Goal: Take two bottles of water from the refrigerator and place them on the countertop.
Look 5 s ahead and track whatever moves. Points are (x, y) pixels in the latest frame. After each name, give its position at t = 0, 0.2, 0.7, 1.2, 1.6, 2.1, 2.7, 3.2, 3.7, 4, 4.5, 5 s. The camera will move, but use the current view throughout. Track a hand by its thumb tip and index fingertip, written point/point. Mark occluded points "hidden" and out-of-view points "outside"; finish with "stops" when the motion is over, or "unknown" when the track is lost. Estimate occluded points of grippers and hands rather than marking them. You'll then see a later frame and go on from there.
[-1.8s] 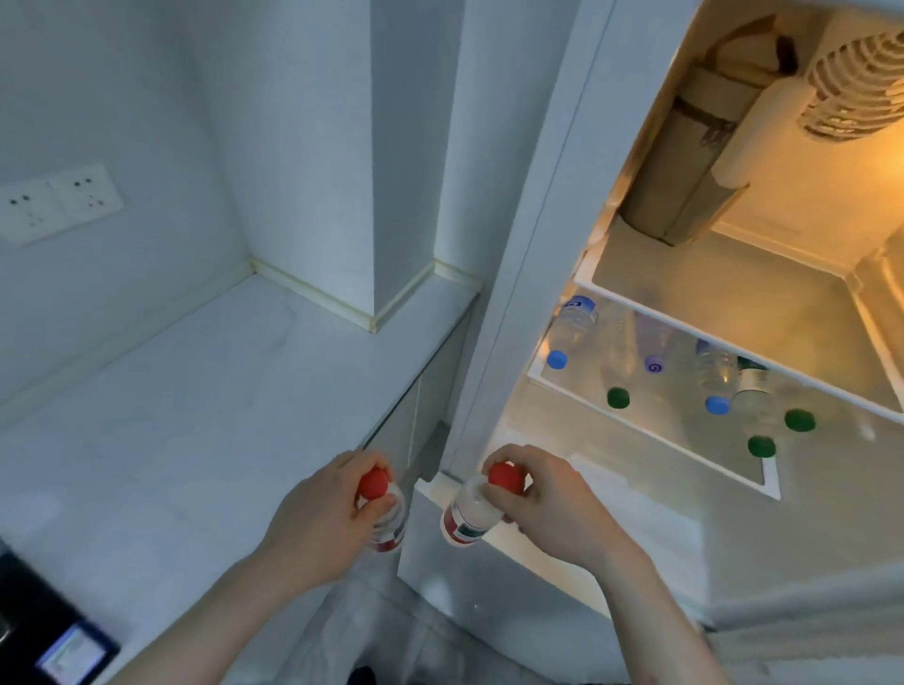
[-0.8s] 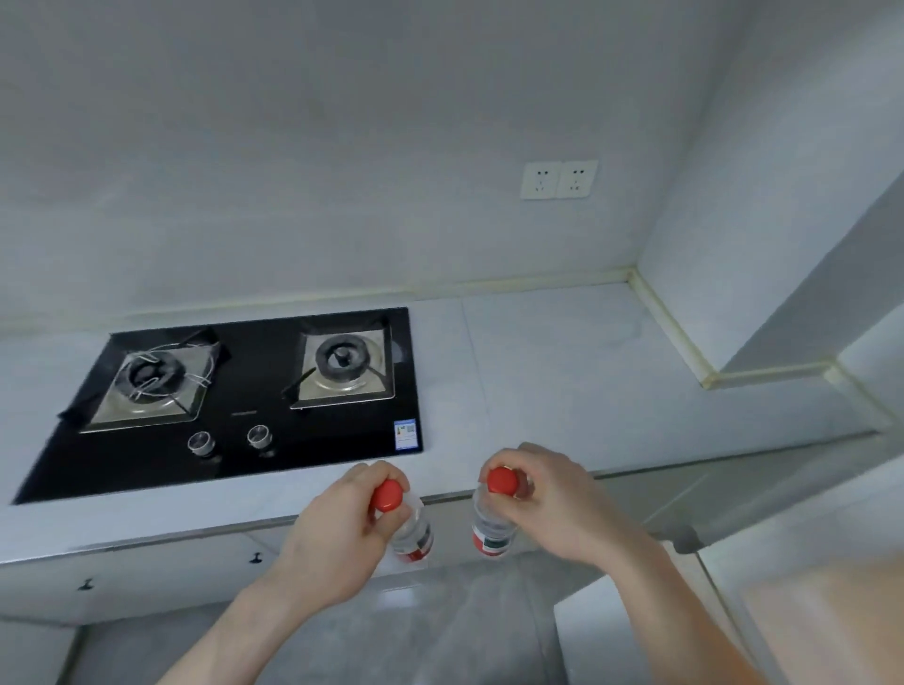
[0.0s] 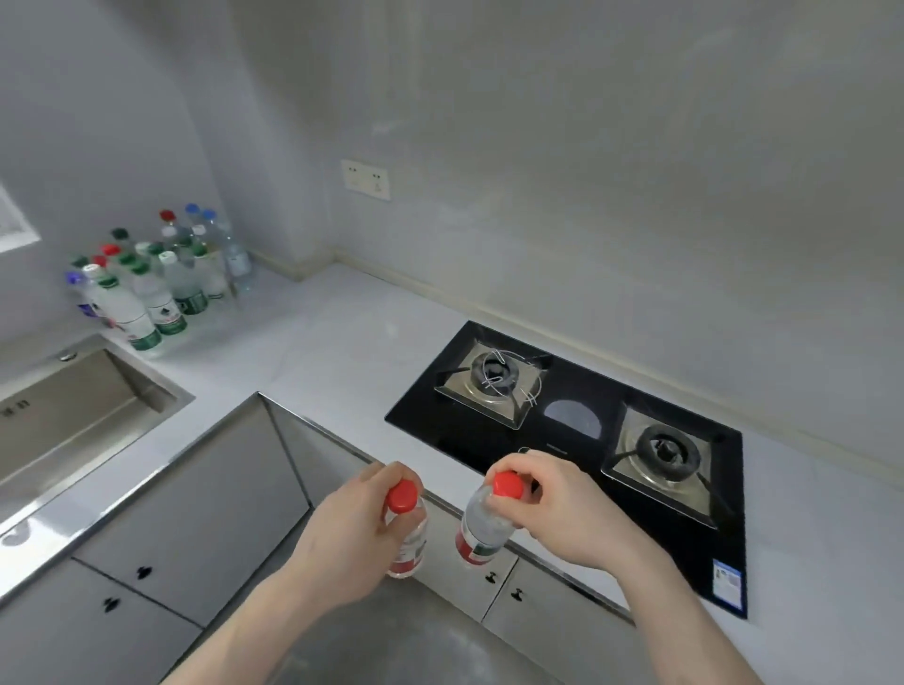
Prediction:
red-capped water bottle with red and white label: (405, 537) (350, 527) (272, 461) (272, 359) (242, 330) (223, 289) (238, 261) (235, 268) (229, 268) stops
red-capped water bottle with red and white label: (487, 521) (426, 498) (339, 426) (331, 331) (294, 302) (266, 279) (275, 263) (278, 253) (256, 253) (249, 255) stops
left hand: (420, 506)/(418, 492) (352, 494)/(352, 483) (268, 423)/(261, 414) (264, 326)/(258, 316) (238, 290)/(234, 281) (221, 254)/(219, 247) (233, 231)/(234, 227) (230, 239)/(228, 235) (219, 241)/(216, 235) (212, 234)/(213, 232) (212, 233)/(212, 231) (201, 231)/(203, 222)
right hand: (491, 494)/(487, 484) (420, 468)/(418, 457) (327, 392)/(324, 383) (312, 303)/(310, 297) (278, 273)/(277, 267) (255, 254)/(254, 248) (262, 236)/(262, 232) (265, 229)/(265, 225) (244, 230)/(247, 228) (236, 230)/(238, 229) (231, 230)/(231, 229) (244, 231)/(236, 220)

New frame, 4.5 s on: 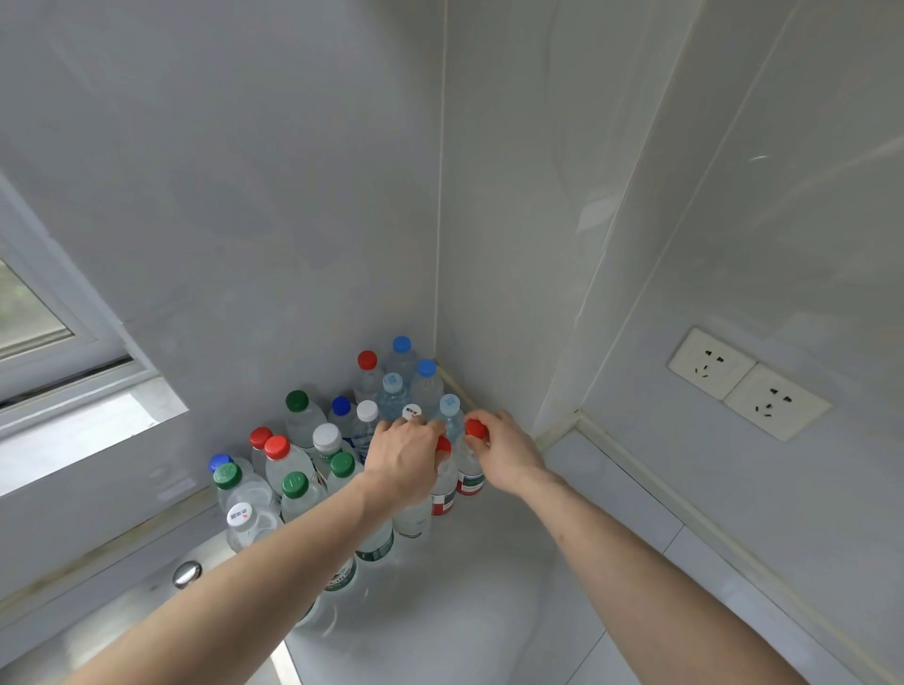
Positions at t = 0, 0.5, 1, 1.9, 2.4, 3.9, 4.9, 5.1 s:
left hand: (441, 443)/(439, 431) (432, 466)/(436, 435) (353, 623)/(361, 571) outside unknown
right hand: (470, 431)/(466, 419) (498, 459)/(484, 418) (492, 635)/(465, 557) outside unknown

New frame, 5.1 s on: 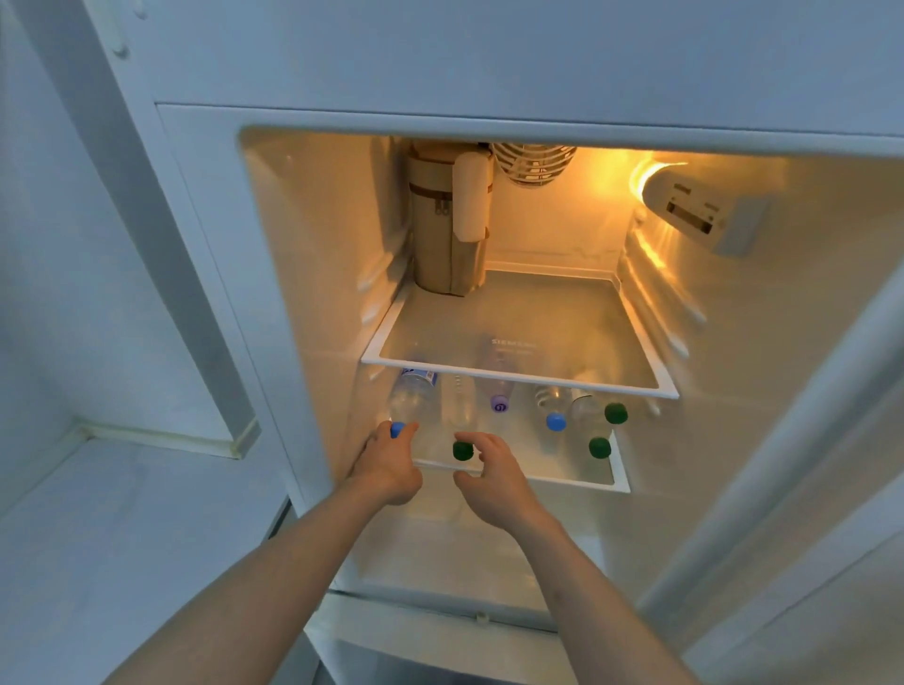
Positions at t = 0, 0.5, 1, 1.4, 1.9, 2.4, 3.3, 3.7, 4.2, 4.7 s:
blue-capped water bottle with blue label: (410, 398) (408, 409) (405, 436) (364, 506) outside outside hidden hidden hidden hidden
green-capped clear bottle without a label: (459, 412) (462, 412) (456, 415) (453, 417) (449, 483) outside outside hidden hidden hidden
left hand: (411, 469)/(411, 422) (398, 487)/(413, 450) (403, 488)/(405, 476) (346, 498)/(343, 489) outside outside unknown
right hand: (461, 471)/(457, 435) (457, 488)/(456, 440) (460, 485)/(456, 447) (448, 472)/(457, 451) (433, 480)/(428, 467) outside outside unknown

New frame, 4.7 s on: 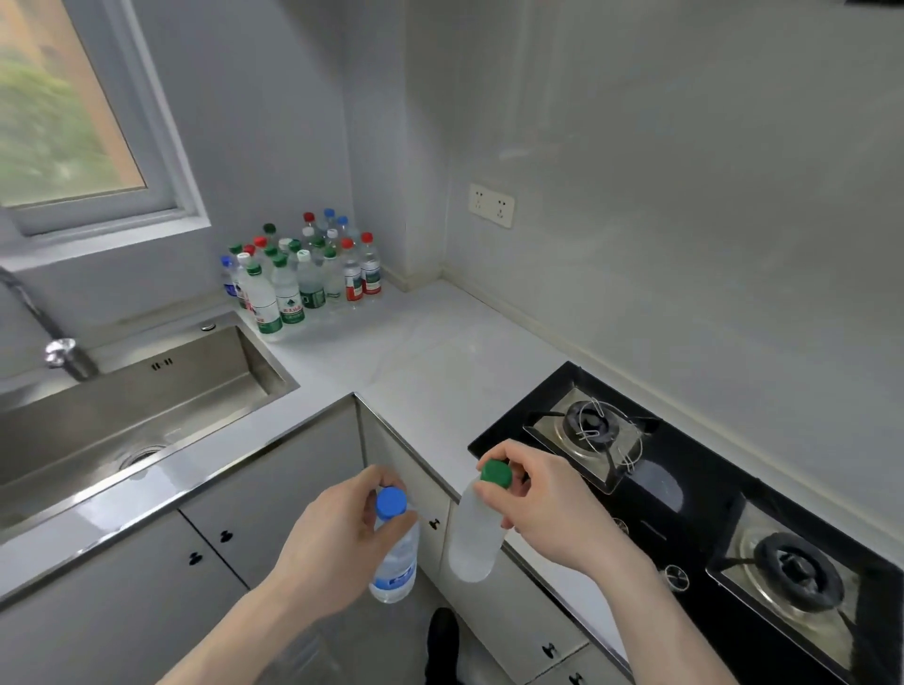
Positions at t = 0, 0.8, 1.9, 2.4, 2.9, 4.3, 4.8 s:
blue-capped water bottle with blue label: (394, 551) (358, 350) (280, 297) (277, 303) stops
green-capped clear bottle without a label: (477, 527) (422, 331) (359, 280) (340, 282) (302, 282) (296, 294) (296, 294)
left hand: (409, 507)/(399, 503) (357, 324)/(349, 320) (285, 274)/(279, 270) (279, 283)/(274, 279) (275, 275)/(268, 274) (263, 272)/(271, 266) (341, 268)/(352, 263)
right hand: (480, 482)/(484, 477) (413, 310)/(420, 306) (352, 266)/(356, 263) (332, 267)/(335, 263) (296, 264)/(302, 262) (310, 276)/(314, 256) (381, 280)/(393, 258)

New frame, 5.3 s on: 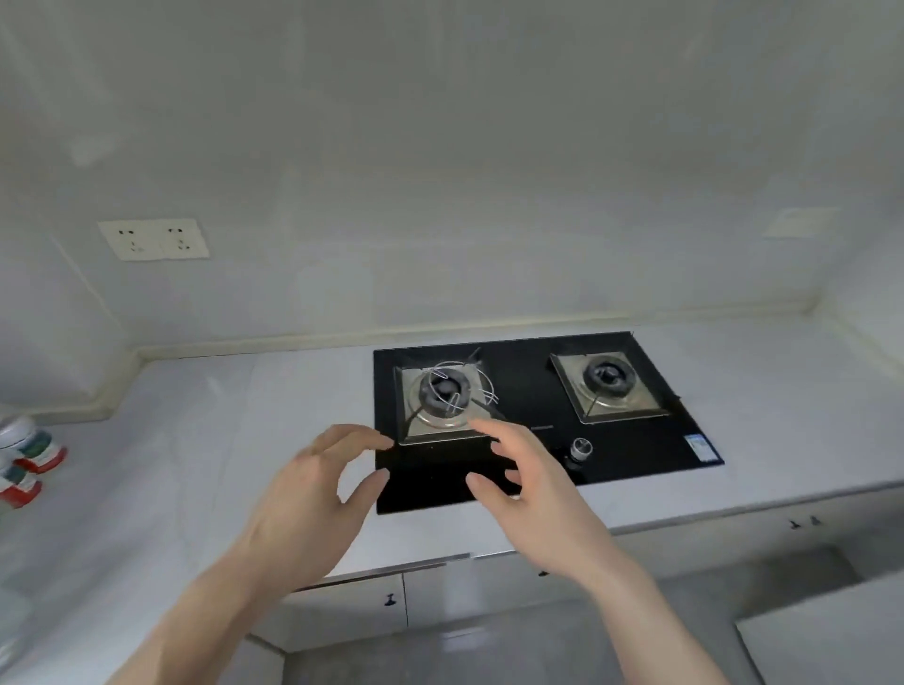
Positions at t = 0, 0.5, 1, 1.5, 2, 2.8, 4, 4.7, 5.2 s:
left hand: (379, 471)/(394, 448) (781, 558)/(797, 523) outside outside outside outside outside outside outside
right hand: (473, 474)/(469, 419) outside outside outside outside outside outside outside outside

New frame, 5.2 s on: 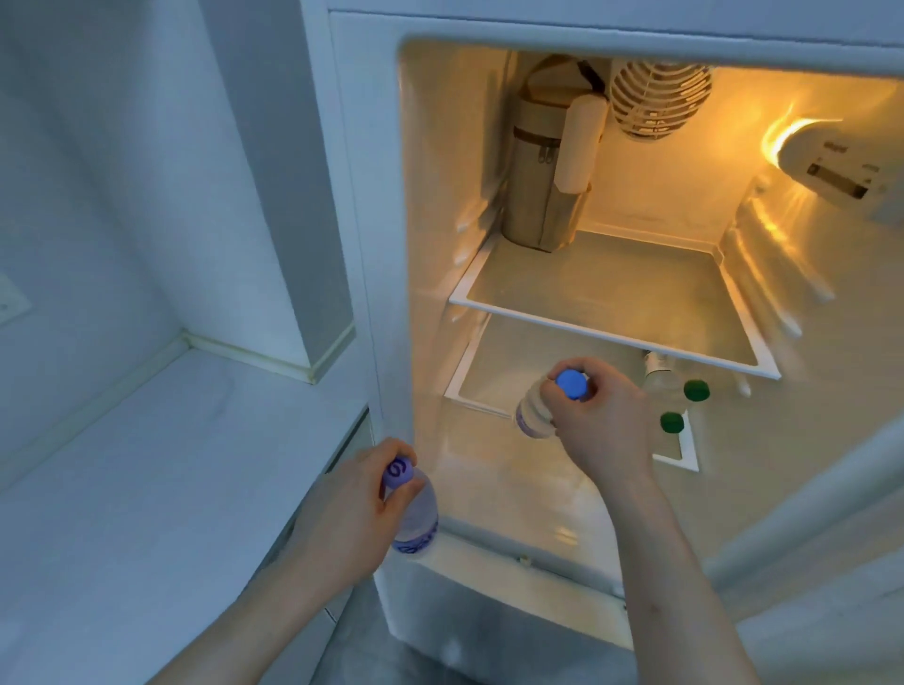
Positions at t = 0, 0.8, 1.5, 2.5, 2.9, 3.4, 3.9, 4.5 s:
purple-capped water bottle with purple label: (411, 508) outside hidden hidden hidden hidden hidden hidden
blue-capped clear water bottle with blue label: (545, 405) outside hidden hidden hidden hidden hidden hidden
left hand: (414, 471)/(412, 469) outside unknown
right hand: (554, 387)/(552, 386) outside unknown

